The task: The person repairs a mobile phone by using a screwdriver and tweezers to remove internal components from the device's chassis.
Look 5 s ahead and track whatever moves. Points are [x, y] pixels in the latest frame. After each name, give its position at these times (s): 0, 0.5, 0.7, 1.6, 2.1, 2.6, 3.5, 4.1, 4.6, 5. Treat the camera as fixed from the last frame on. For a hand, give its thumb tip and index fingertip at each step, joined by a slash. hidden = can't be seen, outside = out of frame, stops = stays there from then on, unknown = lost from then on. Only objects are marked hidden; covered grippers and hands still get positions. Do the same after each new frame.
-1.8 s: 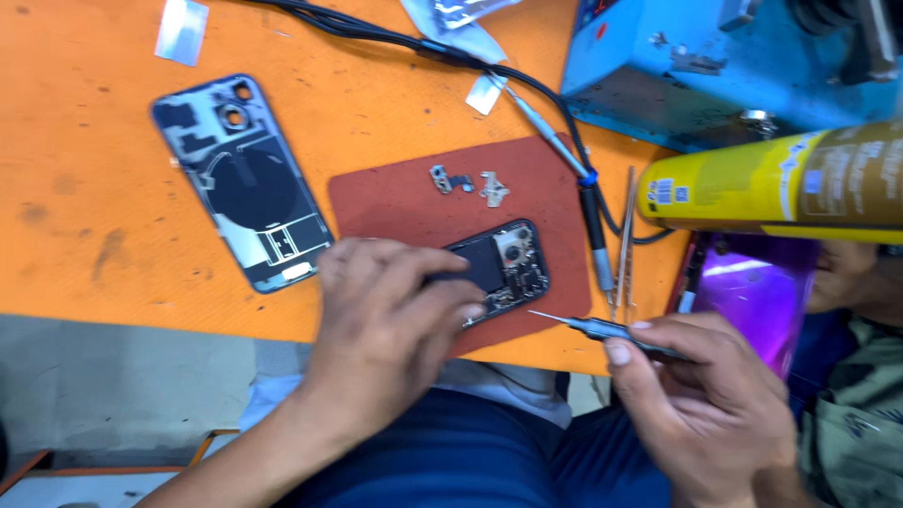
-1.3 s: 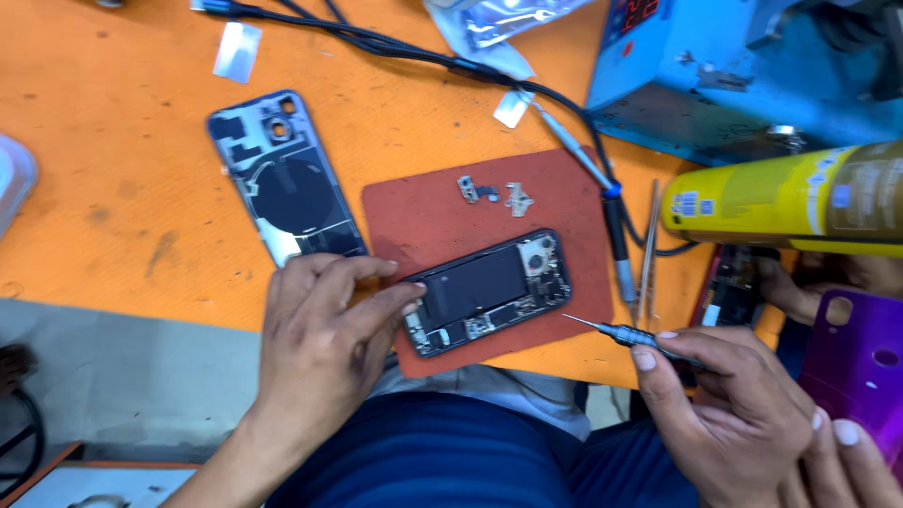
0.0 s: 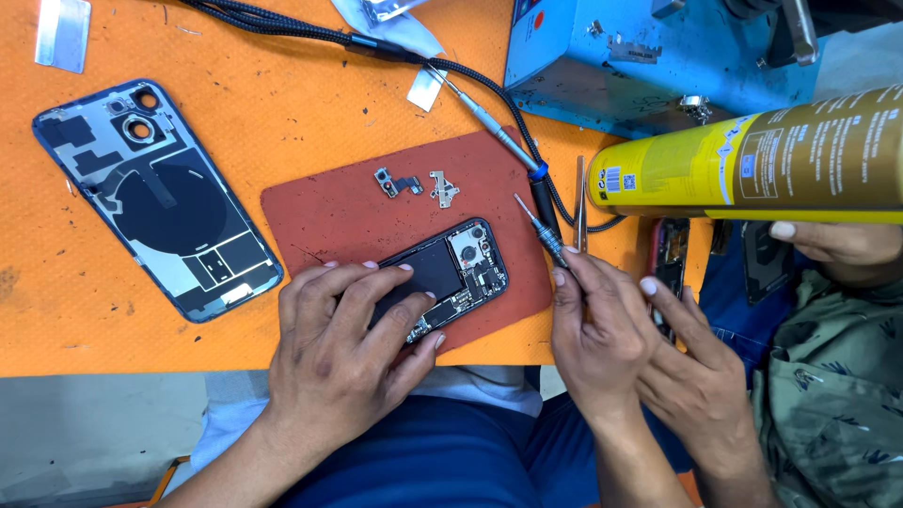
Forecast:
dark gray ribbed precision screwdriver: [556, 248] [589, 272] [576, 311] [561, 296] [541, 305] [543, 305] [558, 306] [529, 344] [622, 258] [610, 230]
left hand: [435, 339]/[422, 301] [432, 339]/[421, 300] [432, 337]/[421, 302] [430, 334]/[417, 305] [430, 333]/[415, 306] [432, 333]/[417, 304] [433, 340]/[420, 303] [437, 358]/[428, 336] [344, 320]/[341, 302] [349, 325]/[352, 305]
right hand: [562, 269]/[574, 249] [573, 279]/[603, 257] [567, 308]/[618, 295] [550, 315]/[583, 306] [546, 334]/[535, 305] [547, 331]/[541, 308] [558, 323]/[565, 309] [535, 352]/[552, 331] [637, 282]/[648, 264] [610, 236]/[623, 212]

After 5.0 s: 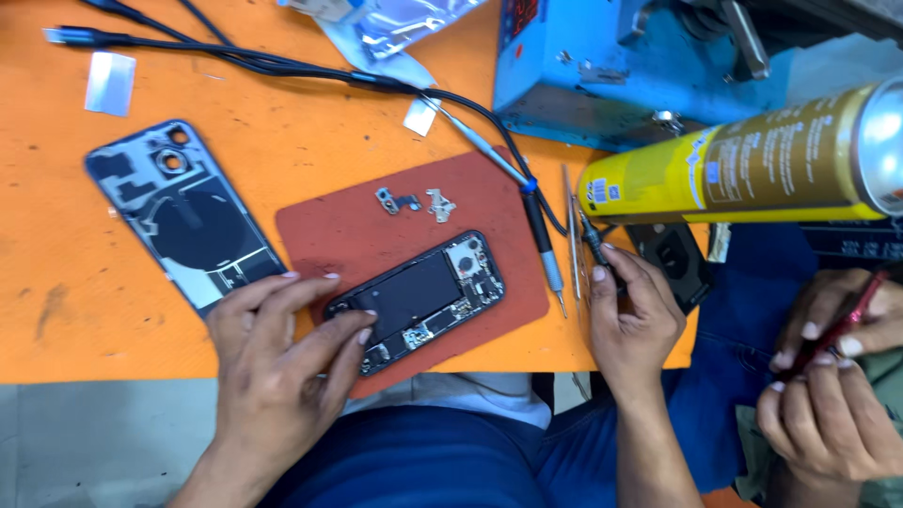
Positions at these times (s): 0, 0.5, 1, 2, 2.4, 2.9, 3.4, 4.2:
dark gray ribbed precision screwdriver: [597, 246] [578, 253] stops
silver precision screwdriver with blue cap: [484, 147] [484, 147] [488, 164] [581, 311] [571, 310] [552, 319] [548, 320] [546, 313]
left hand: [360, 339]/[362, 319] [415, 337]/[416, 318] [421, 363]/[408, 319] [434, 352]/[423, 306] stops
right hand: [598, 252]/[608, 229] [647, 319]/[654, 311] [513, 206]/[529, 201] [561, 307]/[625, 287] [548, 310]/[604, 290] [546, 327]/[584, 341] [548, 345]/[551, 324] [555, 321]/[555, 309]

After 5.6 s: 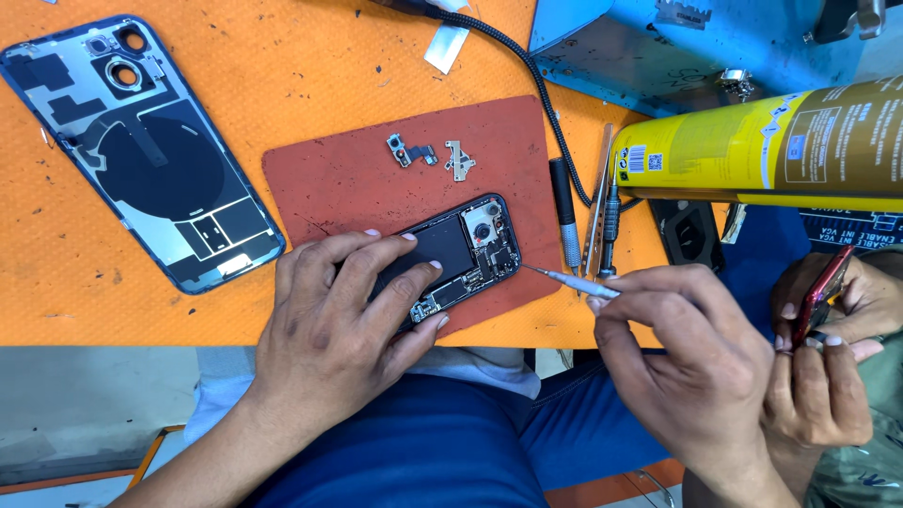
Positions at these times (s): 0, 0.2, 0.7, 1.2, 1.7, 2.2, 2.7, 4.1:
silver precision screwdriver with blue cap: [593, 288] [593, 287] [595, 288] [610, 297] [537, 326] [589, 293] [588, 288] [549, 155]
left hand: [437, 326]/[428, 272] [437, 326]/[428, 273] [440, 323]/[427, 275] [445, 331]/[433, 273] [445, 334]/[443, 307] [348, 347]/[354, 323] [318, 317]/[314, 290] [403, 360]/[382, 290]
right hand: [602, 312]/[612, 302] [600, 305]/[619, 298] [597, 300]/[620, 296] [609, 308]/[631, 304] [558, 337]/[582, 327] [614, 304]/[644, 298] [612, 298]/[639, 296] [558, 204]/[555, 172]

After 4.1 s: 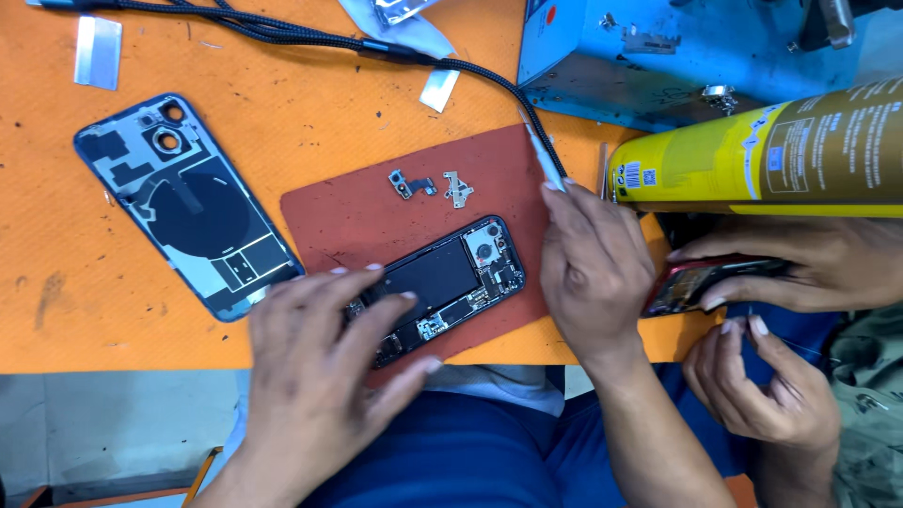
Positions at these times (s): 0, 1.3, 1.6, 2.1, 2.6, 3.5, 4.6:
silver precision screwdriver with blue cap: [552, 172] [514, 184] [514, 184] [512, 190] [566, 196] [581, 285] [543, 234]
left hand: [420, 367]/[398, 302] [440, 352]/[427, 281] [440, 350]/[426, 283] [437, 352]/[425, 295] [440, 351]/[424, 293] [438, 354]/[422, 293] [440, 346]/[424, 290]
right hand: [562, 217]/[556, 189] [518, 310]/[513, 258] [530, 308]/[523, 261] [537, 242]/[547, 223] [584, 230]/[603, 223] [566, 282]/[622, 255] [583, 264]/[589, 240]

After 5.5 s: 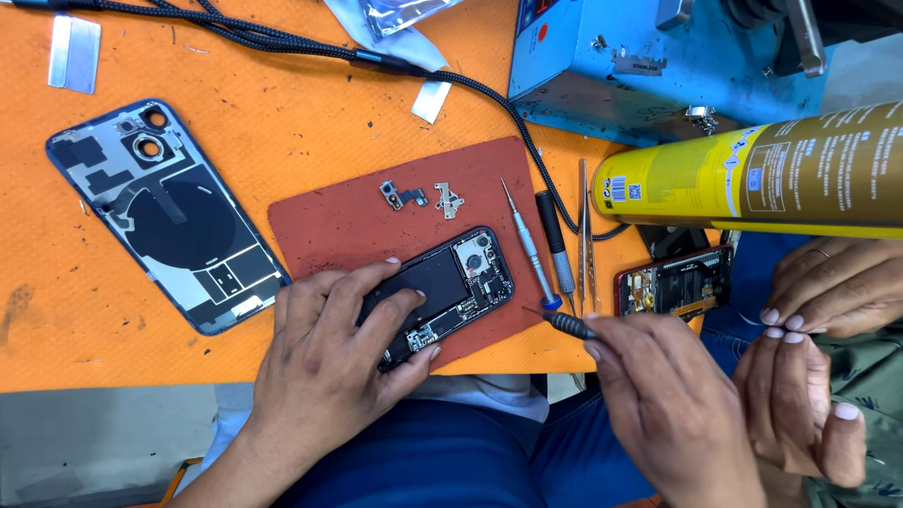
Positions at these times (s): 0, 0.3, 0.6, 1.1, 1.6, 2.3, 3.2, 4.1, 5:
dark gray ribbed precision screwdriver: [583, 330] [601, 317] [544, 303] [547, 292] [541, 293] [535, 285] [550, 304] [518, 290] [542, 313]
left hand: [428, 360]/[412, 301] [427, 360]/[412, 303] [426, 361]/[409, 304] [428, 362]/[409, 305] [427, 362]/[408, 307] [424, 362]/[407, 304] [450, 377]/[435, 316] [401, 377]/[378, 311] [404, 361]/[393, 318]
right hand: [597, 346]/[603, 317] [577, 323]/[617, 296] [529, 308]/[570, 290] [530, 297]/[572, 278] [523, 300]/[561, 280] [536, 302]/[559, 287] [582, 351]/[572, 314] [524, 311]/[530, 281] [551, 327]/[561, 305]

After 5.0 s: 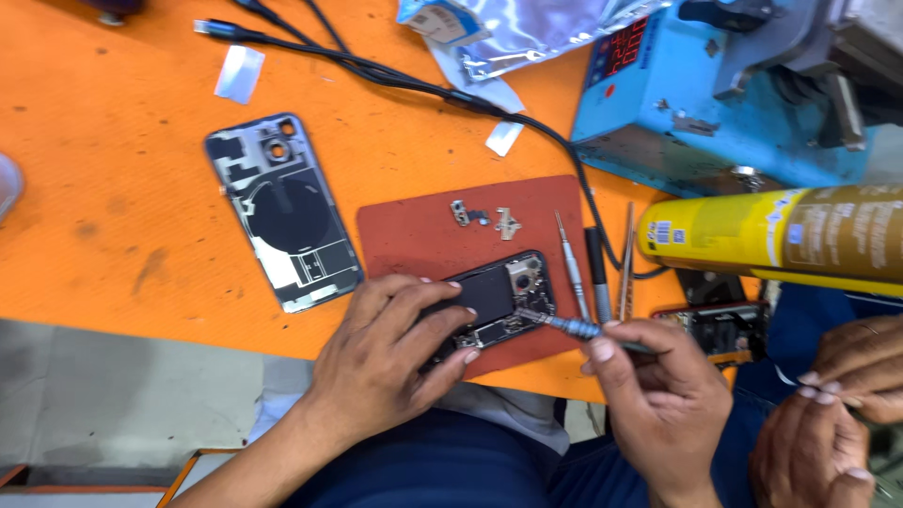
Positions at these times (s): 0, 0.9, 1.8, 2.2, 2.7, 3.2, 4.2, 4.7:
dark gray ribbed precision screwdriver: [590, 333] [624, 300] [606, 275] [603, 271] [602, 270] [570, 264] [533, 210] [531, 205]
right hand: [596, 347]/[606, 329] [613, 298]/[672, 278] [599, 269]/[642, 235] [595, 266]/[638, 227] [591, 262]/[631, 221] [553, 278]/[586, 191] [520, 243]/[515, 138] [517, 236]/[508, 133]

